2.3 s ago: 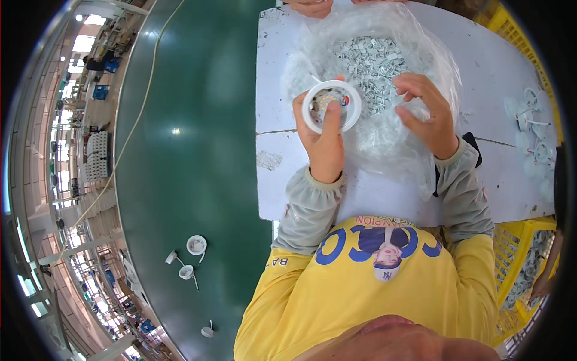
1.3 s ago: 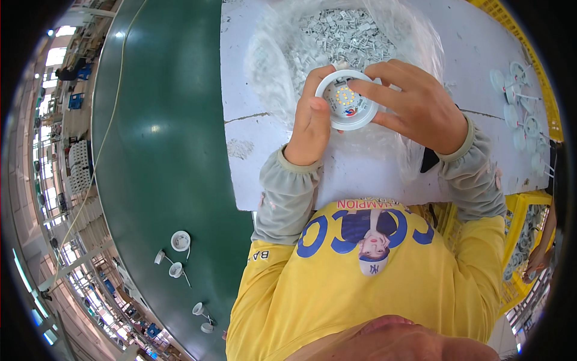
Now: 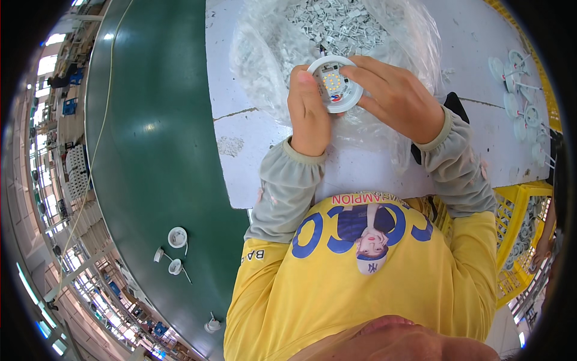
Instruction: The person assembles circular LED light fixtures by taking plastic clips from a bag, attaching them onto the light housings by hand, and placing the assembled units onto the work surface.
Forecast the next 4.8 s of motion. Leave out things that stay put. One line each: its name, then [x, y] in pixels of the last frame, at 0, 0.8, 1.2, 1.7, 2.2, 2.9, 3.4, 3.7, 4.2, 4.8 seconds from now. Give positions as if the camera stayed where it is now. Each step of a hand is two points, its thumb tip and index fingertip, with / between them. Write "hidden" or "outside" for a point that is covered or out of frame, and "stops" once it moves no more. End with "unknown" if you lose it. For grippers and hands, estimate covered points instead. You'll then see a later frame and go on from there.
round white LED light housing: [334, 84] [335, 88] [327, 98] [342, 124] [354, 122] [319, 106] [338, 105] [355, 117] [357, 107] [364, 112]
small grey plastic clip: hidden hidden hidden hidden hidden [383, 77] [378, 82] [369, 89] hidden hidden
left hand: [301, 72]/[328, 76] [301, 77]/[327, 81] [284, 86]/[314, 76] [295, 110]/[338, 99] [323, 90]/[350, 97] [307, 95]/[309, 79] [333, 96]/[328, 88] [356, 111]/[357, 102] [357, 102]/[349, 87] [358, 100]/[358, 95]
right hand: [363, 94]/[352, 72] [360, 100]/[354, 79] [373, 45]/[365, 32] [356, 52]/[358, 47] [365, 49]/[363, 48] [381, 85]/[383, 74] [390, 81]/[382, 73] [381, 97]/[370, 95] [375, 94]/[359, 83] [381, 91]/[376, 83]

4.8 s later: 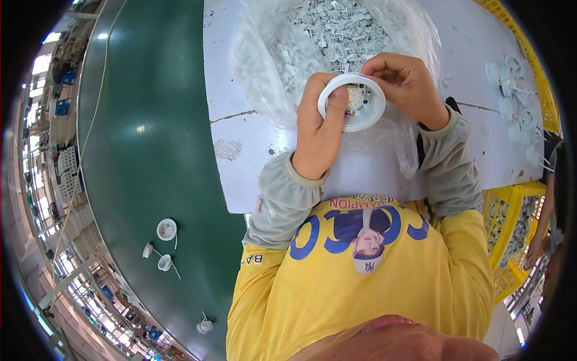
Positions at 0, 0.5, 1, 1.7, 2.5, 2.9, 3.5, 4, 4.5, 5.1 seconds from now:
round white LED light housing: [352, 102] [363, 107] [366, 109] [369, 112] [368, 120] [366, 124] [368, 125] [369, 128] stops
left hand: [345, 89]/[345, 86] [357, 96]/[354, 88] [361, 98]/[362, 89] [363, 101]/[363, 98] [352, 100]/[359, 104] [344, 97]/[356, 106] [345, 99]/[358, 103] [351, 103]/[360, 111] [352, 107]/[363, 109] [354, 107]/[364, 114]
right hand: [368, 83]/[363, 75] [374, 82]/[367, 81] [375, 84]/[367, 85] [386, 88]/[381, 89] [376, 108]/[378, 103] [372, 111]/[372, 108] [373, 114]/[378, 109] [375, 118]/[375, 115] [375, 119]/[379, 114] [378, 124]/[377, 119]

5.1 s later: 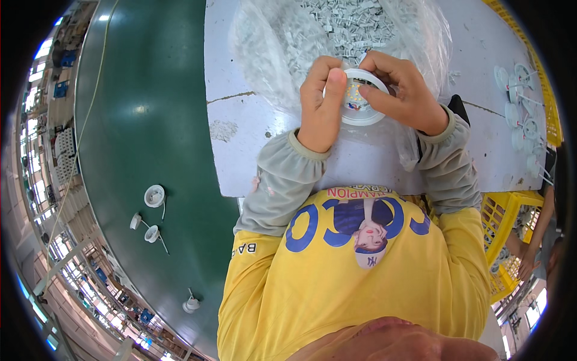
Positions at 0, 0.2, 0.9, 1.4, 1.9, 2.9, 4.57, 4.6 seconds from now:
round white LED light housing: [359, 97] [353, 91] [329, 120] [315, 109] [311, 112] [330, 130] [509, 238] [503, 238]
left hand: [341, 71]/[352, 82] [332, 84]/[337, 71] [301, 70]/[336, 38] [255, 75]/[324, 38] [253, 80]/[319, 42] [277, 88]/[349, 59] [291, 52]/[312, 41] [292, 52]/[312, 41]
right hand: [365, 91]/[365, 86] [357, 107]/[364, 84] [367, 121]/[349, 92] [345, 132]/[339, 84] [344, 130]/[317, 78] [410, 138]/[411, 126] [502, 263]/[503, 259] [500, 260]/[499, 256]

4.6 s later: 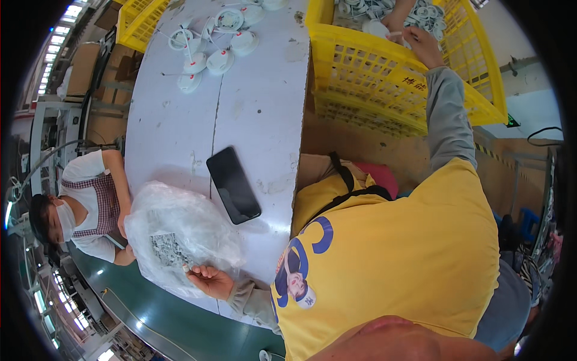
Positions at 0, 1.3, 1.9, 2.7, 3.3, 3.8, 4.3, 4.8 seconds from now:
round white LED light housing: [266, 356] [266, 356] [266, 356] [264, 349] [176, 331] [178, 271] [183, 269] [185, 268]
left hand: [190, 279]/[185, 267] [195, 274]/[192, 265] [199, 264]/[193, 261] [266, 346]/[269, 348] [181, 321]/[177, 320] [181, 279]/[175, 268] stops
right hand: [403, 32]/[401, 30] [398, 33]/[399, 34] [205, 266]/[200, 274] [194, 246]/[185, 247] [195, 250]/[190, 248] [195, 249]/[187, 251] [200, 254]/[190, 254] [202, 252]/[191, 250]

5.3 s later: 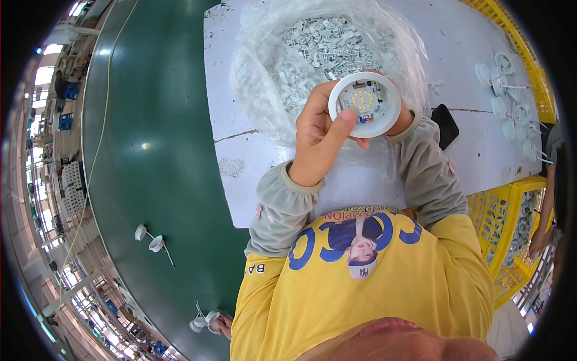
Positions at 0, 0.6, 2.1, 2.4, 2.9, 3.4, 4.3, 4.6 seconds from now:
round white LED light housing: [364, 105] [346, 122] [316, 119] [352, 126] [337, 127] [351, 132] [351, 125] [358, 120]
small grey plastic clip: hidden [375, 70] [389, 109] hidden hidden hidden [397, 78] [384, 71]
left hand: [346, 108]/[351, 88] [346, 121]/[345, 114] [313, 115]/[310, 91] [353, 131]/[337, 94] [339, 145]/[327, 89] [350, 148]/[346, 95] [342, 134]/[341, 103] [348, 124]/[350, 102]
right hand: [352, 114]/[351, 91] [385, 67]/[375, 66] [365, 118]/[359, 88] [357, 116]/[354, 98] [367, 153]/[358, 110] [373, 147]/[366, 116] [388, 95]/[372, 70] [390, 75]/[376, 63]

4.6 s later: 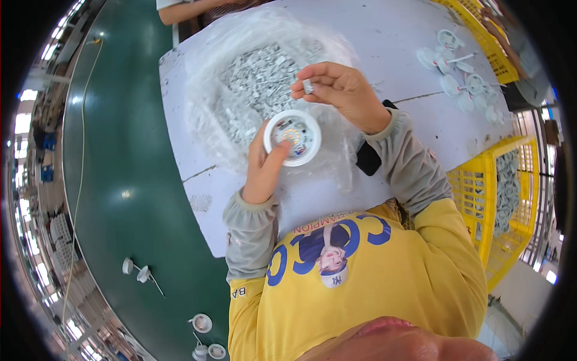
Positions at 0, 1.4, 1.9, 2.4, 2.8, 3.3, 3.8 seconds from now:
round white LED light housing: [292, 137] [286, 137] [291, 135] [296, 146] [299, 145] [306, 147] [306, 150]
small grey plastic clip: [307, 87] [305, 102] [300, 105] [299, 113] [307, 115] hidden hidden
left hand: [286, 143]/[286, 123] [288, 143]/[282, 122] [286, 135]/[283, 124] [292, 135]/[281, 116] [299, 137]/[278, 112] [304, 141]/[296, 132] [304, 143]/[298, 138]
right hand: [314, 89]/[298, 81] [313, 101]/[299, 95] [307, 106]/[297, 101] [306, 114]/[299, 108] [313, 116]/[310, 109] [310, 129]/[301, 113] [320, 129]/[304, 112]

